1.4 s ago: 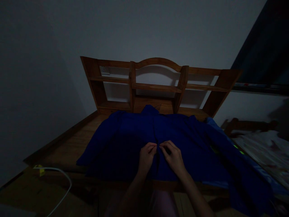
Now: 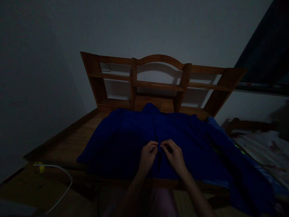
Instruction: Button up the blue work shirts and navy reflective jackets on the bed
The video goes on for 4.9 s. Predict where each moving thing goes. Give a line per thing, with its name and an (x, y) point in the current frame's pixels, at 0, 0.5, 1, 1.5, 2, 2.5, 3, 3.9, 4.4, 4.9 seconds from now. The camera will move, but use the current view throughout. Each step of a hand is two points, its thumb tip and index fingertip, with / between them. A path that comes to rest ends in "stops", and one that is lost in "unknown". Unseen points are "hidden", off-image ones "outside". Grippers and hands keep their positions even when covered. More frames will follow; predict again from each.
left hand: (157, 148)/(159, 145) (158, 145)/(156, 144) (157, 146)/(157, 144) (157, 146)/(156, 144) (160, 147)/(158, 144) (147, 155)/(150, 150) (152, 192)/(157, 178) (160, 165)/(161, 160) (156, 166)/(160, 161) (157, 162)/(159, 158)
right hand: (163, 146)/(162, 146) (162, 148)/(161, 149) (162, 147)/(161, 146) (164, 145)/(163, 146) (165, 145)/(164, 149) (166, 163)/(164, 162) (167, 179)/(162, 171) (168, 169)/(166, 165) (165, 165)/(164, 166) (164, 166)/(163, 167)

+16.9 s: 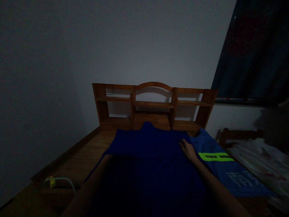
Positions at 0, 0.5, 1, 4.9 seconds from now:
blue work shirt: (149, 166) (149, 166) (149, 166) (150, 150)
right hand: (180, 143)/(181, 144) (178, 143)/(183, 138) (172, 149)/(176, 137) (205, 126)/(200, 121)

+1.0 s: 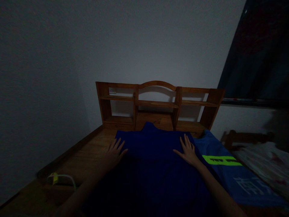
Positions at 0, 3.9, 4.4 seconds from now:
blue work shirt: (151, 167) (153, 151) (154, 153)
left hand: (121, 153)/(126, 150) (108, 115)/(117, 110) (122, 129)/(125, 127)
right hand: (175, 150)/(180, 138) (212, 128)/(206, 122) (191, 131)/(186, 127)

